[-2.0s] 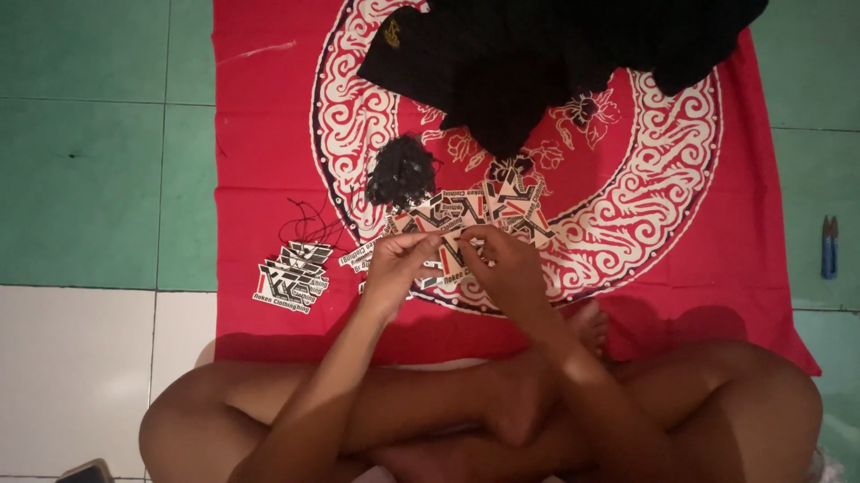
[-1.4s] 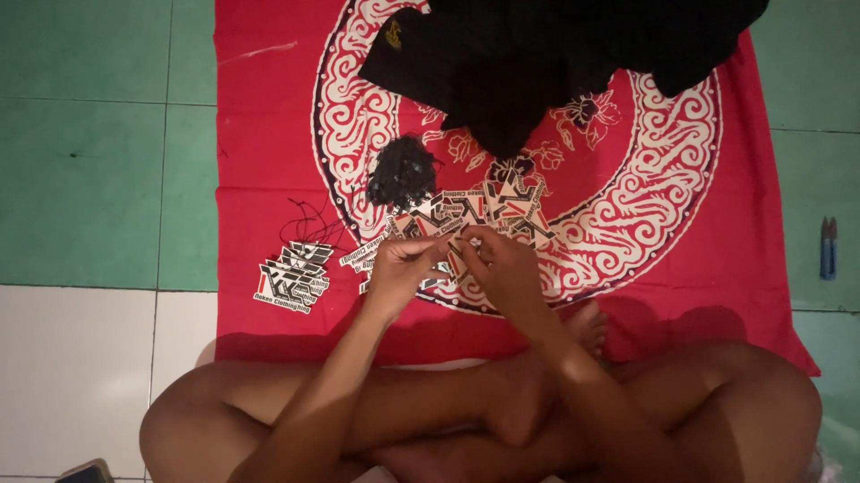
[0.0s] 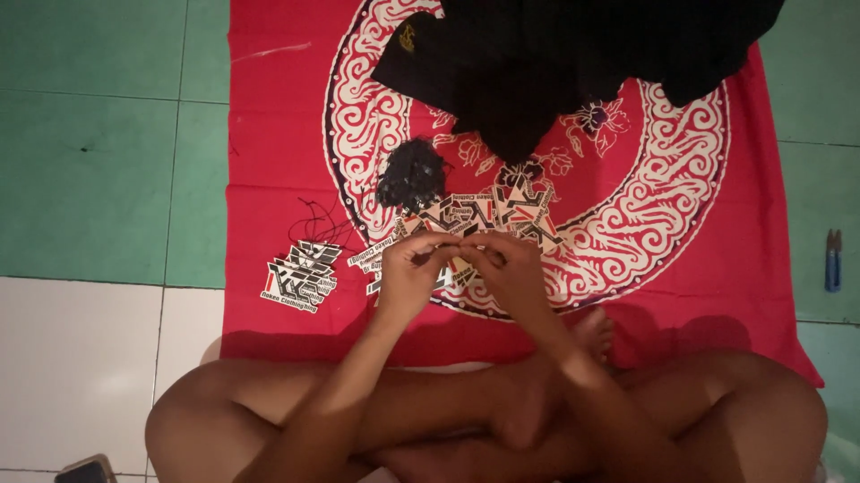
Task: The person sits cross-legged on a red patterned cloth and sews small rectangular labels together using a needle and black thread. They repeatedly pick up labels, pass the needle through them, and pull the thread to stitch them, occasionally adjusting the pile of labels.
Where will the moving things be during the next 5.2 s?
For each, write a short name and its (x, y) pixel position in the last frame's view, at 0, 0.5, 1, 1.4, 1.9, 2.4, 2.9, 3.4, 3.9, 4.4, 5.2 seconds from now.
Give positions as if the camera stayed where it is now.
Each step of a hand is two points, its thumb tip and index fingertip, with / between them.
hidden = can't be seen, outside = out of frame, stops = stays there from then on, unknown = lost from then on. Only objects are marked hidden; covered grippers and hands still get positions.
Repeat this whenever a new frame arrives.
white printed clothing label: (445, 250) (442, 228) (437, 234) (448, 236) (451, 240) (453, 248) (453, 252) (455, 263) (455, 267) (462, 266) (403, 275)
left hand: (464, 247)/(466, 240) (422, 230)/(422, 224) (447, 239)/(432, 223) (455, 244)/(443, 228) (458, 249)/(456, 230) (463, 257)/(472, 245) (452, 248)/(461, 242) (457, 255)/(470, 258) (457, 258)/(471, 260) (458, 265)/(470, 271) (404, 255)/(408, 253)
right hand: (460, 251)/(462, 243) (518, 213)/(520, 223) (544, 211)/(552, 225) (474, 242)/(475, 229) (467, 247)/(465, 240) (469, 248)/(473, 245) (462, 250)/(453, 242) (460, 266)/(461, 261) (460, 271)/(463, 260) (468, 271)/(466, 266) (527, 231)/(523, 233)

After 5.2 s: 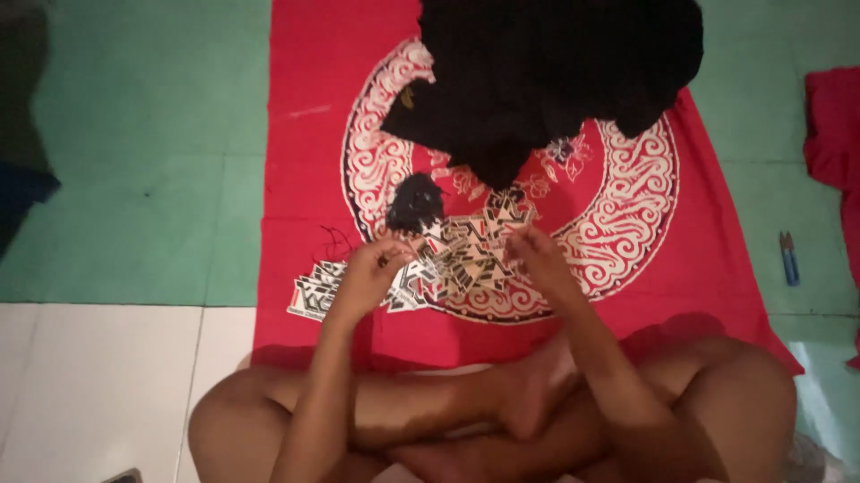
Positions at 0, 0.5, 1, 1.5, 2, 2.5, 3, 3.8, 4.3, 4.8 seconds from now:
white printed clothing label: (413, 268) (317, 305) stops
bundle of black strings: (415, 203) (415, 203) (415, 203) (414, 203) (413, 206) (436, 219) (551, 228) (607, 233) (612, 230) (595, 231)
left hand: (413, 254)/(416, 253) (314, 279)/(324, 278) (302, 287)/(310, 285) (314, 268)/(314, 255) (424, 309)/(415, 267) (425, 319)/(426, 277) (440, 324)/(429, 275) (471, 312)/(461, 266) (626, 230)/(619, 208) (603, 241)/(584, 194)
right hand: (514, 237)/(512, 241) (421, 255)/(427, 254) (399, 246)/(403, 244) (427, 193)/(437, 187) (451, 193)/(451, 191) (497, 177)/(491, 178) (631, 190)/(620, 195) (659, 193)/(651, 200) (658, 211)/(652, 215) (699, 191)/(704, 202)

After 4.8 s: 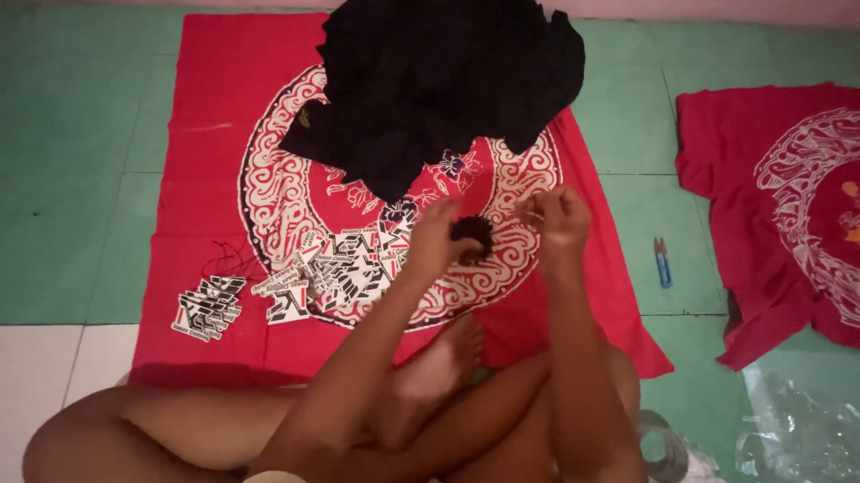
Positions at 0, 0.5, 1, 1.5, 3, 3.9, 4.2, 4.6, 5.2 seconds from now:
white printed clothing label: hidden hidden (364, 248) (337, 305) (338, 315) (348, 322) (345, 325) (348, 326) (357, 306)
left hand: (480, 247)/(463, 203) (427, 246)/(418, 224) (355, 250)/(354, 253) (320, 307)/(321, 295) (339, 313)/(341, 296) (345, 319)/(350, 305) (341, 322)/(348, 306) (346, 322)/(352, 304) (347, 313)/(352, 292)
right hand: (539, 195)/(543, 205) (499, 209)/(497, 215) (440, 241)/(437, 227) (390, 277)/(382, 274) (344, 307)/(348, 301) (352, 308)/(363, 307) (354, 312)/(362, 312) (354, 312)/(356, 311) (361, 300)/(359, 302)

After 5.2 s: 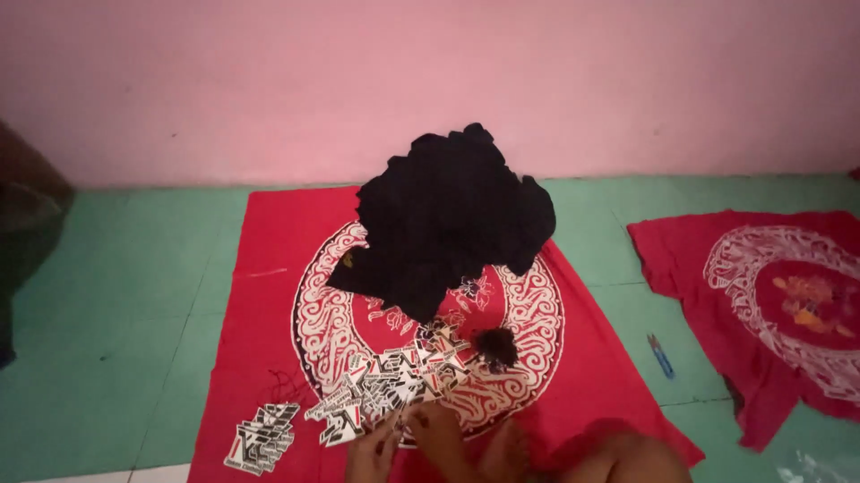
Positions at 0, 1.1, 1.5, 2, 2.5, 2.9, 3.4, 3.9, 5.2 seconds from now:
white printed clothing label: (403, 424) (392, 425) (381, 417) (379, 417) (385, 417) (387, 418) (391, 422) (388, 416) (385, 424)
left hand: (395, 432)/(398, 410) (389, 432)/(391, 416) (387, 420)/(375, 403) (386, 420)/(383, 412) (397, 426)/(390, 403) (398, 425)/(390, 402) (396, 424)/(391, 401) (395, 417)/(396, 401) (386, 412)/(394, 415)
right hand: (407, 417)/(404, 420) (402, 420)/(403, 422) (401, 419)/(402, 415) (398, 418)/(397, 415) (403, 404)/(405, 403) (404, 407)/(404, 404) (409, 417)/(405, 408) (404, 411)/(405, 406) (395, 431)/(397, 432)

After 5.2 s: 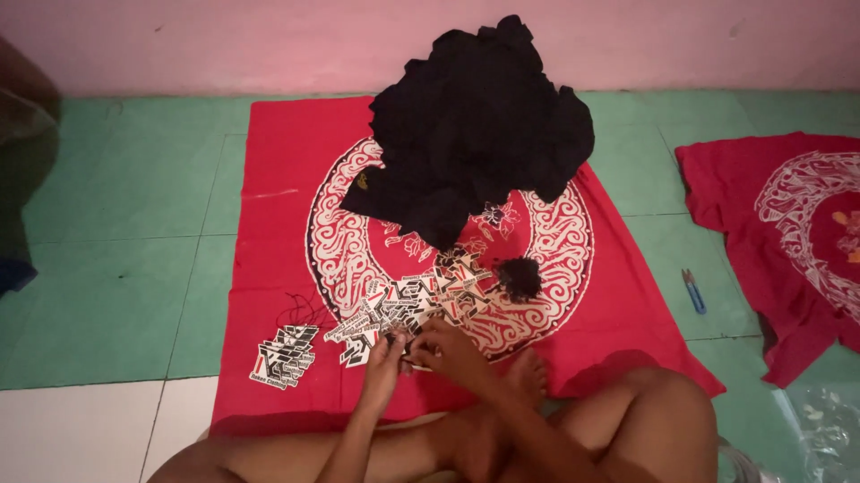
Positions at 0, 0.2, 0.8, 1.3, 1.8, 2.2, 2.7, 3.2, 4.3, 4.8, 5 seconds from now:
white printed clothing label: (402, 346) (401, 347) (401, 339) (406, 344) (380, 327) (382, 322) (397, 319) (404, 321) (412, 331) (375, 356) (334, 368)
left hand: (403, 336)/(411, 338) (388, 331)/(412, 342) (406, 340)/(396, 335) (419, 344)/(421, 331) (391, 319)/(391, 312) (391, 314)/(388, 309) (398, 325)/(388, 309) (407, 330)/(404, 316) (425, 334)/(421, 318) (373, 366)/(381, 361) (334, 375)/(342, 371)
right hand: (412, 354)/(413, 354) (412, 359)/(413, 361) (426, 333)/(423, 332) (421, 341)/(427, 342) (433, 332)/(426, 327) (463, 286)/(463, 298) (416, 307)/(413, 300) (412, 312)/(412, 306) (425, 326)/(419, 316) (396, 362)/(398, 355) (359, 383)/(364, 375)

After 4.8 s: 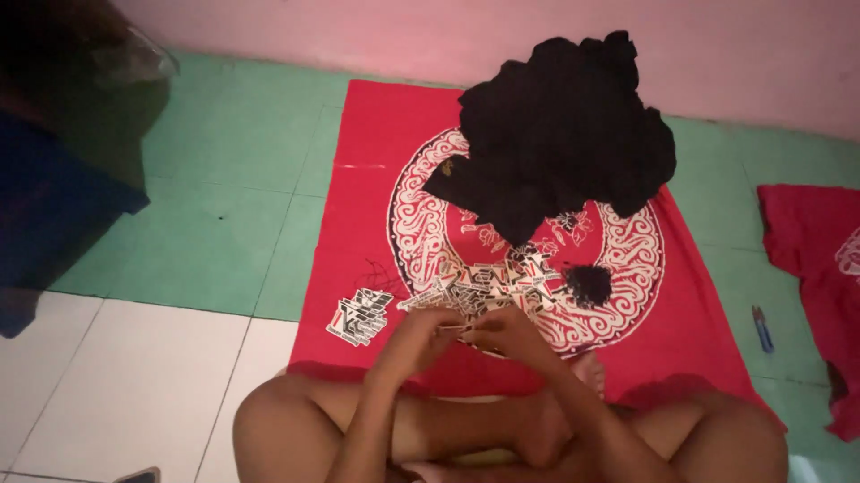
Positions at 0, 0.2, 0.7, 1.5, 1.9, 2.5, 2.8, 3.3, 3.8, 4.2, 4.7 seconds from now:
white printed clothing label: (457, 327) (422, 330) (354, 323) (355, 322) (348, 318) stops
left hand: (461, 334)/(469, 331) (424, 335)/(431, 333) (348, 328)/(356, 315) (342, 307)/(337, 301) (409, 297)/(408, 281) (504, 300)/(498, 280) (532, 290)/(528, 271) (524, 296)/(523, 276) (506, 316)/(505, 290) (501, 317)/(500, 286) (502, 307)/(491, 278)
right hand: (469, 338)/(471, 332) (438, 349)/(443, 343) (400, 304)/(404, 299) (471, 224)/(468, 223) (856, 286)/(846, 283) outside outside (761, 332)/(765, 338) (724, 341)/(752, 374) (662, 288)/(709, 336) (570, 267)/(562, 257)

